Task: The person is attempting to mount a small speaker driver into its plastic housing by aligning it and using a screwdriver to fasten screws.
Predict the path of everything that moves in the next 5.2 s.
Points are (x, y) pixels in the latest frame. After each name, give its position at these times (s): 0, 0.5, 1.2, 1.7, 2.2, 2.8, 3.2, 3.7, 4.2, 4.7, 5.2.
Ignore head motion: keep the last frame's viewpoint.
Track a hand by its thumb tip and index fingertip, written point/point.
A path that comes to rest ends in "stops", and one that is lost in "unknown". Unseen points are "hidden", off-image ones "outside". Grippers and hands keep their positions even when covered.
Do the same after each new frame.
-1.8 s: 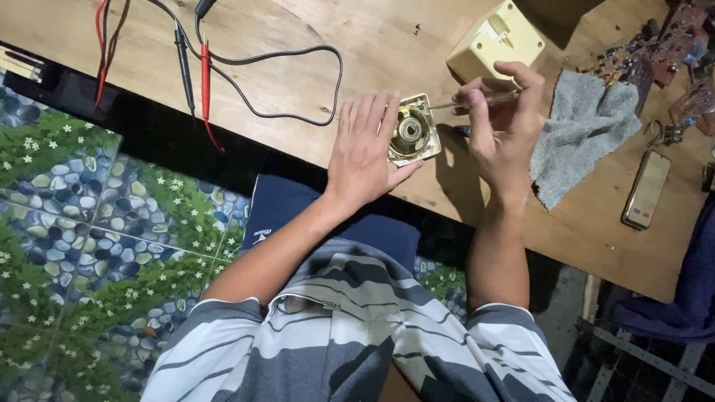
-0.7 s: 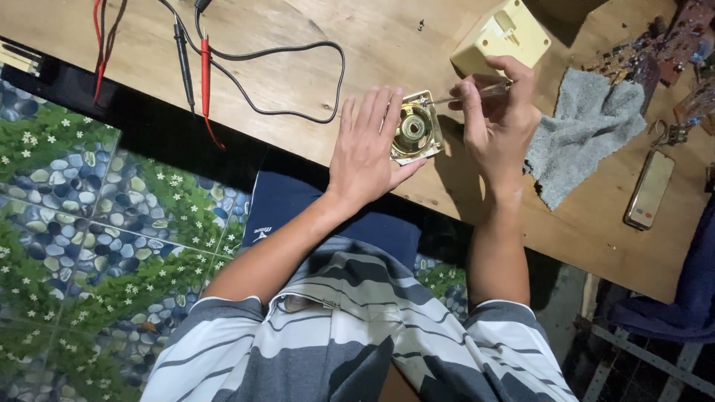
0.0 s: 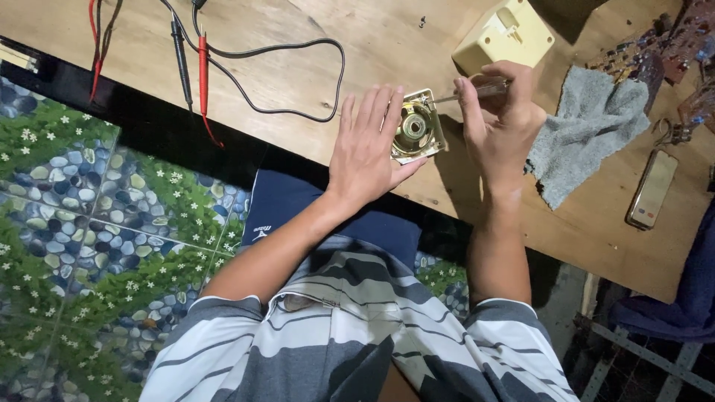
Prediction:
clear-handled screwdriver: (474, 94) (468, 90) (466, 82) (463, 85) (463, 89) stops
right hand: (460, 78)/(485, 72) (457, 82)/(471, 81) (453, 78)/(484, 69) (454, 78)/(476, 75) (462, 93)/(466, 81) (463, 80)/(482, 69) (461, 86)/(475, 76) (444, 99)/(465, 72) (459, 93)/(472, 76) (450, 99)/(469, 68) (465, 97)/(464, 79)

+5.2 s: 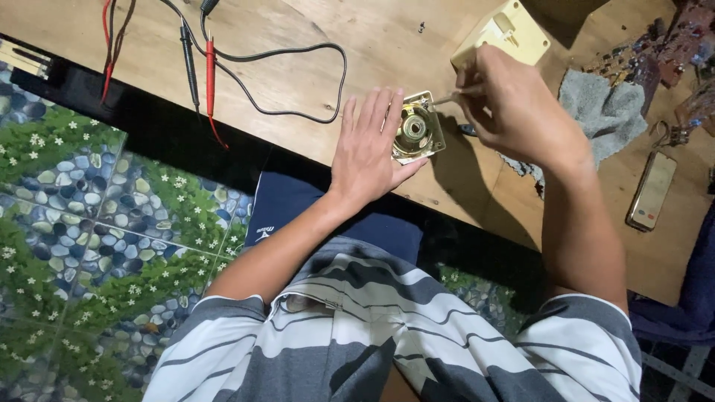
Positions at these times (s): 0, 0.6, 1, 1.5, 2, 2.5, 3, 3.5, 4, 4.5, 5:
clear-handled screwdriver: (464, 93) (460, 80) (448, 86) (440, 105) (433, 103) (432, 102) (429, 104) (431, 104) (430, 106) (428, 106) (450, 75)
right hand: (462, 98)/(461, 80) (451, 79)/(461, 68) (452, 91)/(442, 85) (433, 109)/(427, 105) (433, 112)/(435, 101) (435, 110)/(435, 102) (433, 107)/(432, 103) (434, 113)/(435, 98) (440, 114)/(432, 96) (431, 100)/(429, 104) (454, 71)/(444, 72)

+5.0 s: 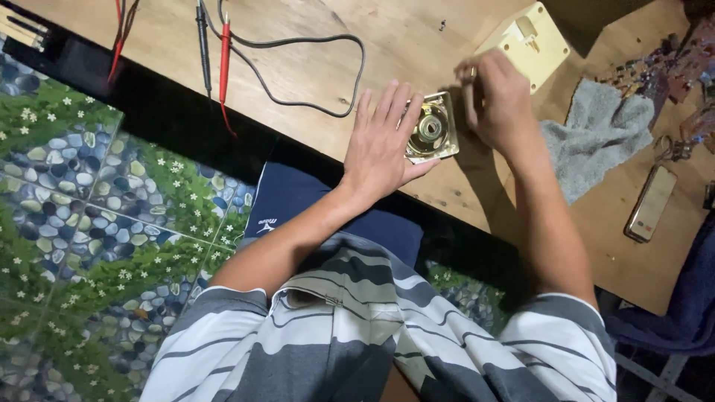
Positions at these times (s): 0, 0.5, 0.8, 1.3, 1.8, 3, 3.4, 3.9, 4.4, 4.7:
clear-handled screwdriver: (470, 76) (452, 20) (481, 88) (449, 104) (503, 95) (497, 122) stops
round metal speaker driver: (430, 128) (429, 128) (428, 130) (427, 140) stops
cream plastic speaker front frame: (430, 130) (429, 130) (428, 131) (424, 139) stops
left hand: (440, 159)/(419, 92) (438, 158)/(417, 94) (441, 159)/(409, 93) (428, 188)/(408, 113) (417, 200)/(426, 94) (431, 180)/(416, 110) (439, 177)/(416, 106) stops
right hand: (475, 72)/(465, 73) (465, 31)/(462, 33) (459, 93)/(466, 86) (453, 115)/(432, 101) (505, 82)/(490, 74) (508, 113)/(500, 113) stops

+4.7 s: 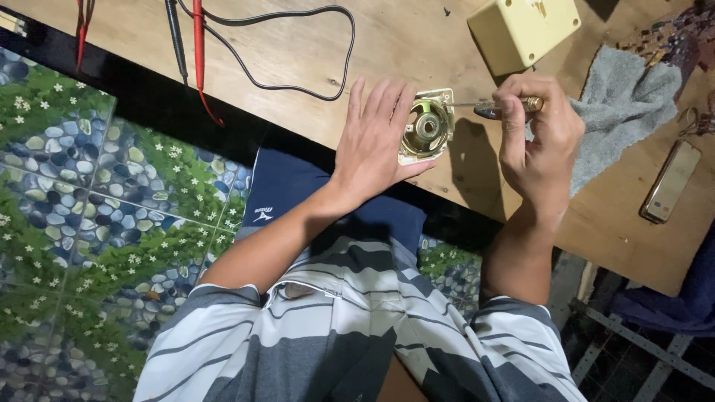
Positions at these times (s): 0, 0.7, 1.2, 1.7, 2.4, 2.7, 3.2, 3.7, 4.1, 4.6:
clear-handled screwdriver: (498, 105) (497, 106) (492, 101) (487, 103) (486, 99) (488, 96) (489, 90) (488, 96) stops
left hand: (438, 162)/(412, 85) (440, 163)/(413, 86) (442, 160)/(413, 86) (440, 161)/(429, 87) (442, 159)/(436, 89) (443, 159)/(436, 91) (443, 160)/(438, 93) (444, 160)/(430, 84) (441, 160)/(417, 84) (441, 160)/(417, 85)
right hand: (511, 91)/(508, 95) (507, 92)/(506, 96) (492, 93)/(507, 98) (474, 107)/(502, 107) (491, 100)/(496, 96) (493, 97)/(500, 83) (466, 105)/(502, 74) (494, 100)/(499, 86) (477, 111)/(497, 90) (492, 105)/(497, 86)

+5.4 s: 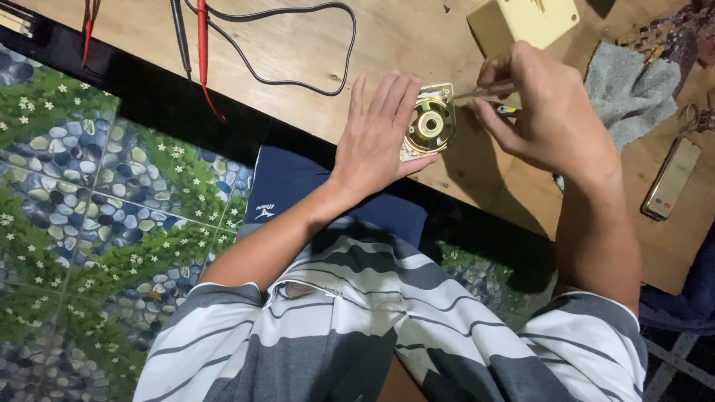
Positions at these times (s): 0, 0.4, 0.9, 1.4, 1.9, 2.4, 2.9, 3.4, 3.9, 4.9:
clear-handled screwdriver: (487, 90) (500, 77) (461, 97) (473, 91) (525, 106) (498, 105) (497, 102) (497, 94) (514, 44) (482, 19)
round metal speaker driver: (430, 124) (430, 123) (430, 124) (430, 125) (430, 125) (431, 124) (431, 123) (430, 120) (447, 93) (435, 68)
cream plastic speaker front frame: (428, 123) (428, 122) (427, 123) (427, 124) (426, 124) (428, 123) (428, 122) (428, 119) (444, 94) (434, 73)
left hand: (442, 156)/(416, 80) (442, 155)/(415, 80) (442, 156)/(416, 82) (442, 158)/(417, 81) (439, 157)/(413, 85) (439, 156)/(414, 83) (441, 156)/(414, 84) (439, 154)/(419, 82) (454, 129)/(436, 54) (444, 105)/(426, 41)
right hand: (478, 99)/(496, 82) (494, 75)/(485, 71) (445, 95)/(452, 97) (449, 98)/(452, 102) (542, 87)/(531, 91) (510, 93)/(507, 96) (510, 90)/(506, 93) (496, 85)/(502, 84) (497, 45)/(520, 27) outside

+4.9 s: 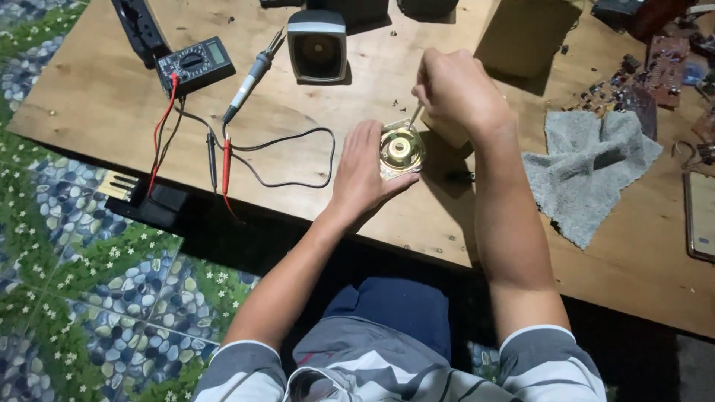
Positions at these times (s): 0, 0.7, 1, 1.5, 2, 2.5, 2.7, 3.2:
clear-handled screwdriver: (421, 105) (424, 106) (422, 106) (418, 103) (436, 94) (485, 143) (486, 137) hidden
round metal speaker driver: (399, 147) (400, 148) (400, 147) (400, 147) (399, 147) (395, 150) (396, 149) (399, 107)
right hand: (421, 88)/(427, 87) (420, 91)/(431, 81) (422, 85)/(434, 80) (428, 99)/(414, 88) (434, 54)/(429, 61) (404, 148)/(402, 137) (403, 147)/(409, 138) (409, 107)/(414, 103)

